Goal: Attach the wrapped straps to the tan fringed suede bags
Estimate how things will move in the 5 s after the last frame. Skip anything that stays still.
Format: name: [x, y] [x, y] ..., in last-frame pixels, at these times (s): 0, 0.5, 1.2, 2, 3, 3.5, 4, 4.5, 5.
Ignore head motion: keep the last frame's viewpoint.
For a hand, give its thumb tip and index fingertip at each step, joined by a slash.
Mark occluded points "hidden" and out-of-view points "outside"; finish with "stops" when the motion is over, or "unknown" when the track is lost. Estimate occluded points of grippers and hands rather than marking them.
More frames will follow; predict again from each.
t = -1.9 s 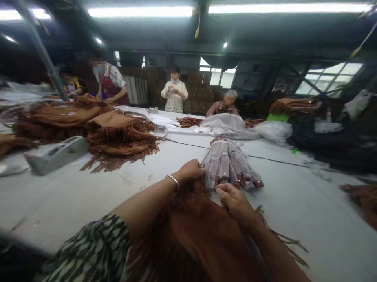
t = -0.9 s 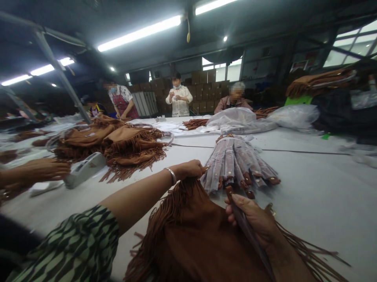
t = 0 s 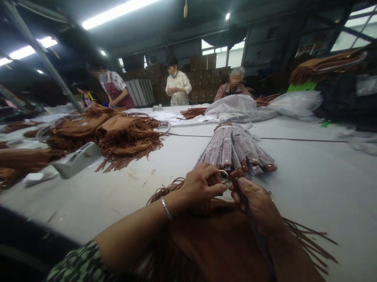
tan fringed suede bag: [212, 243] [215, 234] [209, 240] [216, 237] [212, 240] [212, 241] [215, 242] [215, 240] [212, 240]
plastic-wrapped brown strap: [256, 231] [251, 217] [247, 227] [262, 211] [263, 210] [262, 230] [273, 240] [270, 231] [258, 233]
left hand: [225, 185]/[218, 182] [226, 186]/[217, 181] [220, 184]/[216, 177] [219, 181]/[218, 172] [220, 191]/[220, 177] [222, 183]/[218, 171] [220, 186]/[223, 176] [219, 188]/[223, 181] [220, 186]/[223, 177]
right hand: [237, 177]/[231, 187] [237, 174]/[237, 187] [228, 175]/[229, 185] [216, 175]/[221, 180] [212, 178]/[223, 183] [224, 176]/[232, 184] [231, 181]/[234, 187] [226, 179]/[232, 186] [219, 182]/[227, 185]

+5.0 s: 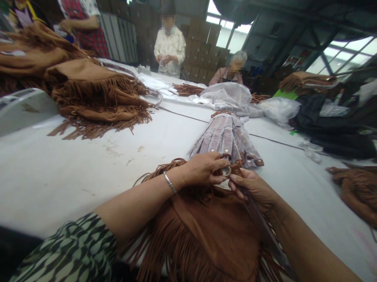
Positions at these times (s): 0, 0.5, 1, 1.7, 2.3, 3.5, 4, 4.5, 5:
tan fringed suede bag: [212, 227] [210, 224] [212, 218] [213, 217] [214, 217] [246, 209] [234, 208] [221, 228] [218, 223]
plastic-wrapped brown strap: [262, 226] [262, 220] [263, 207] [260, 201] [252, 192] [236, 161] [334, 222] [242, 192] [233, 175]
left hand: [225, 177]/[228, 168] [223, 179]/[225, 171] [221, 174]/[228, 166] [218, 170]/[220, 165] [218, 172]/[222, 165] [223, 181]/[231, 179] [217, 180]/[227, 172] [222, 184]/[225, 172] [220, 176]/[222, 164]
right hand: [228, 174]/[230, 176] [226, 169]/[229, 175] [226, 167]/[228, 172] [227, 156]/[227, 164] [222, 157]/[227, 170] [229, 175]/[239, 182] [226, 174]/[234, 184] [227, 180]/[232, 192] [227, 172]/[227, 181]

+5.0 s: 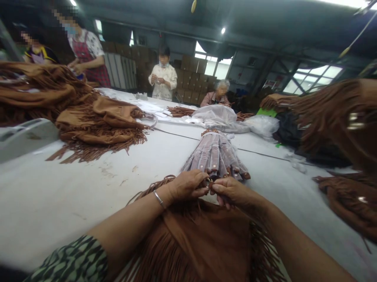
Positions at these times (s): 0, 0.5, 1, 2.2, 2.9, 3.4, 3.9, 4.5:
tan fringed suede bag: [206, 239] [199, 244] [201, 246] hidden [186, 257] [199, 234] [202, 234] [193, 237]
plastic-wrapped brown strap: [217, 188] [251, 246] [267, 249] outside [248, 278] [249, 234] [261, 225] [261, 212]
right hand: [210, 185]/[213, 195] [208, 188]/[210, 198] [218, 187]/[227, 199] [206, 193]/[207, 207] [211, 189]/[212, 201] [207, 178]/[214, 190] [212, 171]/[216, 183] [207, 179]/[201, 169]

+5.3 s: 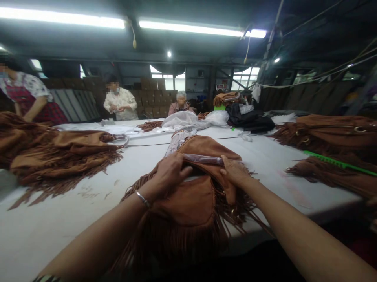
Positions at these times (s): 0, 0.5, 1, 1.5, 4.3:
tan fringed suede bag: [183, 205] [165, 192] [128, 198] [121, 208] [119, 200]
plastic-wrapped brown strap: [203, 160] [198, 162] [189, 166] [178, 180] [166, 173]
left hand: [191, 173]/[184, 165] [191, 193]/[193, 194] [144, 230]/[146, 225] [182, 203]/[185, 212] [163, 176]/[167, 187]

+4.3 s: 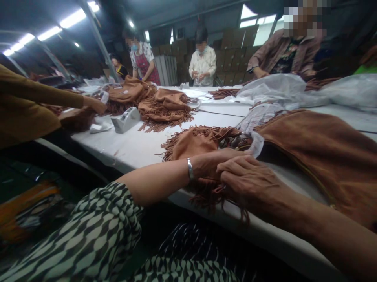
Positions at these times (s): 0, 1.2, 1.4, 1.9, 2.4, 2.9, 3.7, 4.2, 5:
tan fringed suede bag: [194, 153] [202, 158] [201, 157] [203, 151] [197, 151] [197, 149] [194, 150] [196, 147] [188, 150]
plastic-wrapped brown strap: [256, 146] [267, 152] [265, 152] [268, 150] [263, 147] [264, 145] [265, 144] [260, 138] [248, 132]
left hand: [246, 148]/[246, 162] [257, 204]/[255, 205] [247, 201]/[243, 196] [254, 172]/[244, 167] [236, 159]/[240, 163] [228, 150]/[234, 155] [238, 156]/[236, 167] [235, 152]/[237, 166] [232, 151]/[228, 141]
right hand: [227, 180]/[223, 183] [271, 182]/[266, 181] [270, 182]/[264, 180] [277, 179]/[272, 176] [268, 176]/[265, 179] [264, 175]/[263, 173] [262, 172]/[262, 174] [236, 155]/[239, 159] [225, 143]/[240, 154]

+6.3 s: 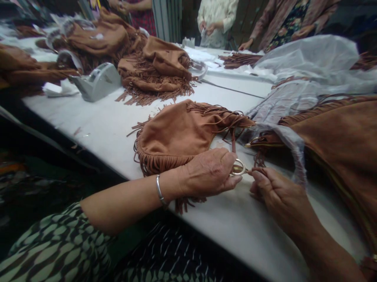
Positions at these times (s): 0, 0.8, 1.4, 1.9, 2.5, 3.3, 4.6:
plastic-wrapped brown strap: [296, 145] [315, 150] [290, 141] [290, 144] [289, 140] [285, 137] [306, 173]
left hand: [242, 176]/[232, 165] [237, 172]/[230, 167] [234, 175]/[230, 169] [233, 178]/[231, 172] [235, 191]/[231, 181] [241, 193]/[229, 181] [202, 198]/[205, 189]
right hand: [253, 173]/[250, 181] [275, 190]/[263, 191] [246, 185]/[250, 200] [246, 184]/[262, 202] [250, 184]/[260, 195] [245, 174]/[260, 192] [297, 194]/[285, 188]

